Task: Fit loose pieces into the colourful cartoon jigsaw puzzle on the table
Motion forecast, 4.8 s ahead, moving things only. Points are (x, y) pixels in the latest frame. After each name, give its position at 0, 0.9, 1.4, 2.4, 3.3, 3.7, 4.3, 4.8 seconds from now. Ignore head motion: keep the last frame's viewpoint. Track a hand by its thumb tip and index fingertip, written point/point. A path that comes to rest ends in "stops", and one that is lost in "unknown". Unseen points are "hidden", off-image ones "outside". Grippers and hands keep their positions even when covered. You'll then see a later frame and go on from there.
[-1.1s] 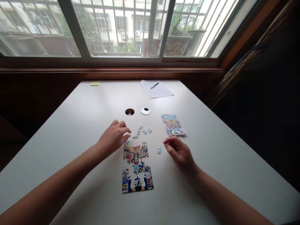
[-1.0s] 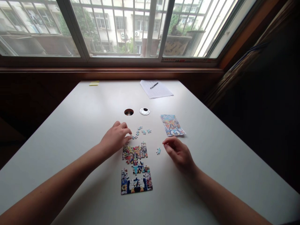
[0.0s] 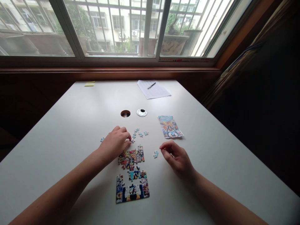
left hand: (131, 141)/(131, 142) (129, 142)/(131, 142) (130, 143)/(132, 143) (116, 133)/(119, 132) (91, 133)/(91, 129) (96, 135)/(97, 133) (128, 144)/(130, 141) (132, 143)/(133, 144)

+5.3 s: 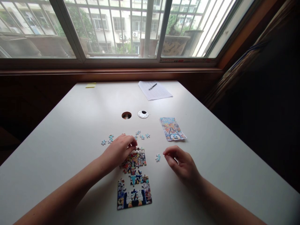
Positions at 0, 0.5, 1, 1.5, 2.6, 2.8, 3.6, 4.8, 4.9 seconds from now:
left hand: (134, 146)/(136, 147) (134, 148)/(136, 148) (135, 148)/(138, 150) (138, 149)/(138, 150) (92, 116)/(96, 117) stops

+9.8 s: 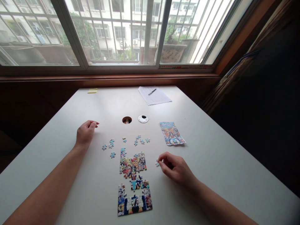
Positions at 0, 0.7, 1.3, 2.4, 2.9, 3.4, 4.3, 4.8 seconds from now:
light blue jigsaw piece: (112, 155) (112, 155) (112, 155) (112, 155) (112, 155) (112, 155) (114, 154) (116, 149)
left hand: (95, 123)/(98, 124) (95, 123)/(98, 124) (95, 123)/(98, 124) (95, 123)/(98, 124) (97, 122)/(100, 123) (104, 145)/(108, 144) (114, 156)/(115, 155) (118, 150)/(117, 153)

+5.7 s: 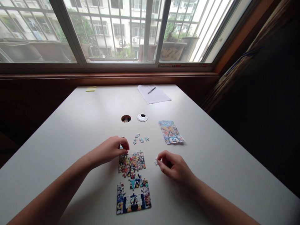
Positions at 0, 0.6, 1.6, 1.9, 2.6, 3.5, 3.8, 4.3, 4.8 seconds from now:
light blue jigsaw piece: (126, 152) (128, 152) (114, 141) (114, 139) stops
left hand: (128, 151)/(128, 152) (127, 150)/(129, 152) (116, 139)/(116, 139) (115, 136)/(115, 136) (114, 128)/(115, 129) (111, 162)/(119, 160) (111, 162)/(119, 160) (111, 163)/(119, 162) (113, 164)/(123, 160)
right hand: (159, 163)/(159, 163) (159, 163)/(158, 163) (159, 162)/(158, 163) (159, 161)/(159, 162) (151, 144)/(150, 143) (144, 138)/(143, 139) (143, 140)/(141, 140) (145, 142)/(143, 140) (141, 143)/(140, 143)

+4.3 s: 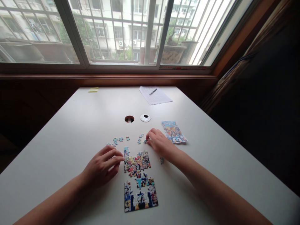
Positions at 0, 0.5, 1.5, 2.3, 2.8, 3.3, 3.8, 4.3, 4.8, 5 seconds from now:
light blue jigsaw piece: (145, 142) (143, 143) (130, 153) stops
left hand: (117, 162)/(125, 161) (119, 163)/(128, 160) (119, 164)/(129, 159) (120, 164)/(131, 157) stops
right hand: (149, 142)/(147, 140) (146, 143)/(145, 143) (133, 152)/(130, 154) (138, 155)/(136, 156) (137, 161)/(139, 161) stops

